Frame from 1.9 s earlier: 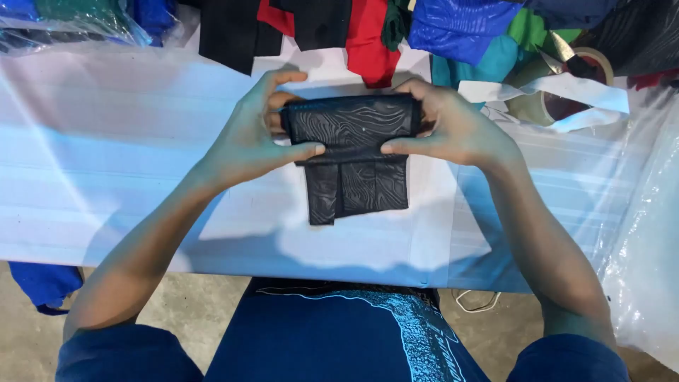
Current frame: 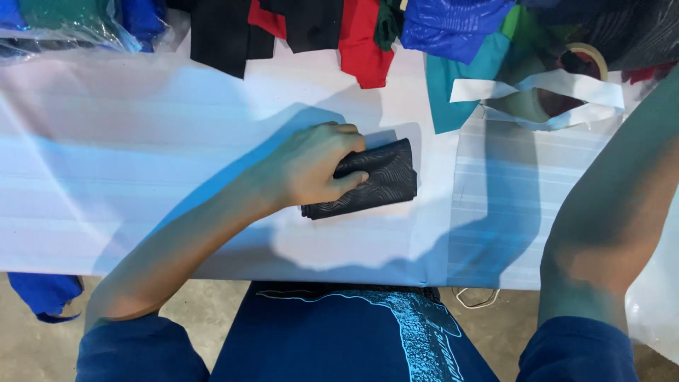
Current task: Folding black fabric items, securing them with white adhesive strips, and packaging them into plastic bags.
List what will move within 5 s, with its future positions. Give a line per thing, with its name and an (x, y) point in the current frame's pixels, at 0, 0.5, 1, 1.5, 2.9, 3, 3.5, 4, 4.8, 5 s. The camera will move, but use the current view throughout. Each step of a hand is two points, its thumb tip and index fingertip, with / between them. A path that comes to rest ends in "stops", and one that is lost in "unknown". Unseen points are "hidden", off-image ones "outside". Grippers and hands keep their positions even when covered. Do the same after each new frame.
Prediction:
folded black patterned fabric: (366, 180) (323, 142) (352, 154) (328, 160) (327, 166) (326, 166) (327, 160) (346, 150) stops
folded black patterned fabric: hidden hidden (548, 85) (369, 180) (361, 176) (360, 176) (360, 167) (366, 145) (357, 149) (357, 149)
left hand: (361, 169)/(364, 155) (322, 136)/(320, 120) (376, 197)/(351, 152) (354, 170)/(366, 143) (329, 229)/(323, 219) (332, 233)/(323, 221) (344, 200)/(324, 151) (394, 204)/(378, 102) (363, 188)/(361, 105) (361, 197)/(361, 104)

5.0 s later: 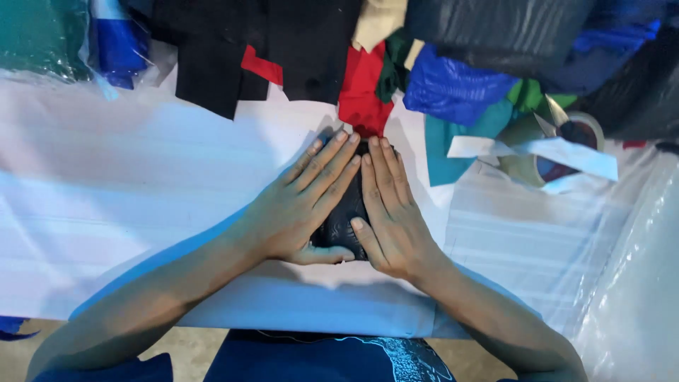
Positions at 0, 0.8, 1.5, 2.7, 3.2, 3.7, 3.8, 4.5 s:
white strip: (538, 150) (523, 153) (359, 221) (338, 186) (361, 188) (360, 191) (360, 191) (360, 199)
left hand: (358, 256)/(363, 159) (358, 254)/(361, 162) (350, 254)/(349, 203) (257, 191)/(251, 191) (328, 202)/(339, 197) (318, 197)/(326, 199) (316, 194)/(325, 199) (319, 211)/(301, 204)
right hand: (354, 220)/(360, 158) (508, 159)/(511, 132) (373, 236)/(378, 227) (379, 191)/(392, 182) (410, 201)/(405, 194) (397, 205)/(388, 199) (397, 206)/(388, 199) (407, 200)/(408, 197)

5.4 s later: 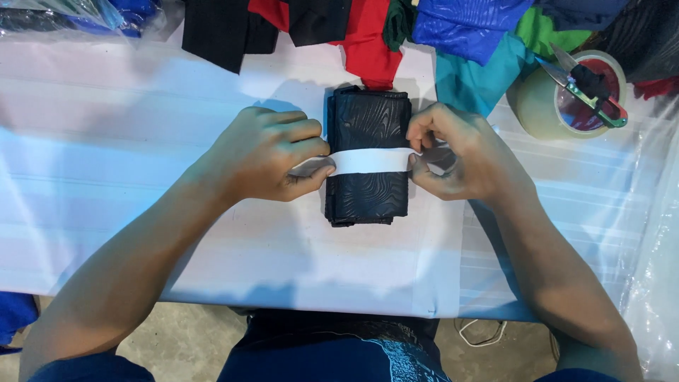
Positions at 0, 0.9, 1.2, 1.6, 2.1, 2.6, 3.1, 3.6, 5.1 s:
folded black patterned fabric: (355, 158) (352, 156) (355, 150) (357, 139) (357, 168) (346, 169) (338, 168) stops
folded black patterned fabric: (370, 156) (369, 154) (368, 148) (367, 138) hidden hidden hidden hidden hidden
white strip: (370, 160) (368, 159) (368, 154) (366, 154) (308, 95) (397, 140) (399, 128) (399, 132) (323, 194)
left hand: (330, 164)/(324, 156) (330, 157)/(322, 149) (329, 152)/(326, 158) (362, 177)/(343, 147) (345, 156)/(360, 172) (332, 211)/(313, 175) (352, 213)/(360, 172) (277, 217)/(264, 211) (297, 209)/(311, 184)
right hand: (415, 160)/(412, 139) (409, 160)/(404, 98) (404, 153)/(401, 92) (397, 147)/(422, 65) (389, 155)/(384, 139) (404, 129)/(393, 131) (418, 127)/(407, 101) (417, 111)/(421, 95) (363, 134)/(362, 112)

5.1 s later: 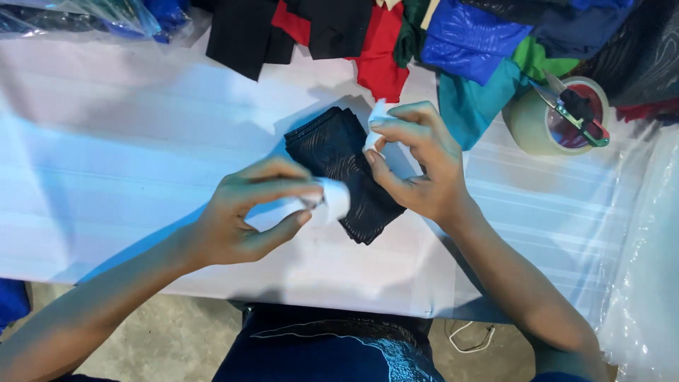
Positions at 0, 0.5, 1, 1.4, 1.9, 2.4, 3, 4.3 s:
white strip: (334, 197) (353, 167) (353, 171) (356, 175) (351, 167) (351, 173) (357, 189) (359, 171)
left hand: (310, 210)/(325, 187) (367, 184)/(371, 152) (338, 174)/(355, 164) (344, 180)/(353, 168) (341, 166)/(345, 152) (345, 175)/(352, 169) (350, 199)/(353, 190) (341, 235)/(330, 227)
right hand: (372, 144)/(374, 125) (362, 166)/(367, 146) (371, 162)/(362, 162) (368, 198)/(369, 191) (374, 171)/(370, 167) (352, 180)/(355, 184) (361, 170)/(340, 169) (386, 113)/(377, 109)

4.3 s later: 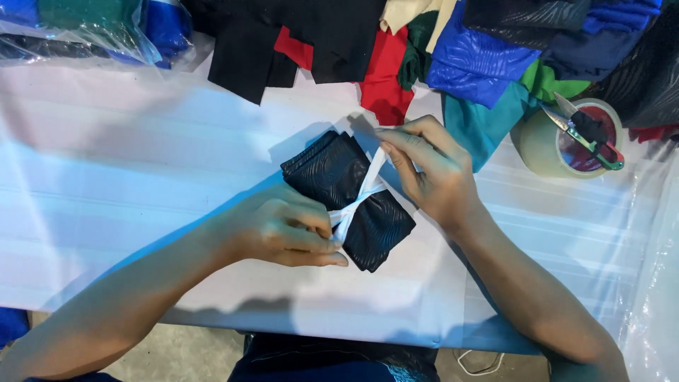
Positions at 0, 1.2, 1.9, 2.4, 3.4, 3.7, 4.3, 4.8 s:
folded black patterned fabric: (348, 198) (348, 198) (348, 198) (348, 198) (351, 211) (347, 213) (363, 212) (345, 203)
white strip: (360, 196) (352, 206) (357, 201) (353, 186) (348, 191) (345, 196) (361, 210) (349, 203)
left hand: (341, 264)/(330, 255) (339, 242)/(327, 238) (348, 225)/(343, 233) (364, 208)/(363, 181) (355, 211)/(362, 202) (356, 217)/(361, 213) (346, 201)/(354, 220) (346, 181)/(354, 191)
right hand: (388, 136)/(378, 132) (371, 179)/(358, 183) (372, 171)/(358, 174) (372, 196)/(366, 205) (371, 192)/(363, 192) (351, 202)/(357, 200) (366, 202)/(377, 200) (359, 216)/(369, 220)

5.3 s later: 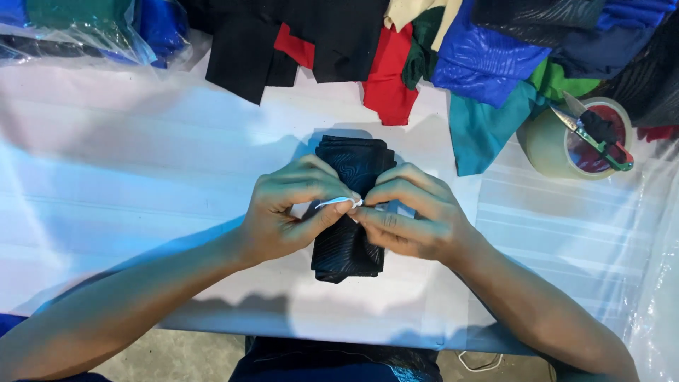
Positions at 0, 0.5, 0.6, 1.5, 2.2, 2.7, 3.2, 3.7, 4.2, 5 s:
folded black patterned fabric: (352, 207) (356, 207) (356, 207) (356, 207) (356, 207) (367, 197) (346, 187) (355, 165) (388, 167) (394, 181)
folded black patterned fabric: hidden hidden hidden hidden hidden hidden (349, 181) (355, 169) (384, 177) (395, 188)
white strip: (352, 203) (352, 221) (353, 218) (358, 218) (367, 206) (370, 192) (357, 192) (357, 183) (368, 203) (382, 208)
left hand: (352, 203)/(355, 207) (353, 215)/(359, 212) (354, 217)/(360, 215) (353, 231)/(361, 230) (362, 249)/(343, 249) (340, 250)/(355, 231) (317, 162)/(321, 139) (332, 183)/(332, 118) (356, 230)/(344, 178) (362, 249)/(365, 175)
right hand: (361, 213)/(358, 218) (361, 204)/(362, 198) (361, 203)/(359, 193) (365, 202)/(361, 203) (393, 148)/(391, 152) (423, 183)/(395, 142) (374, 204)/(371, 174) (378, 231)/(359, 162) (385, 197)/(380, 158) (413, 158)/(400, 135)

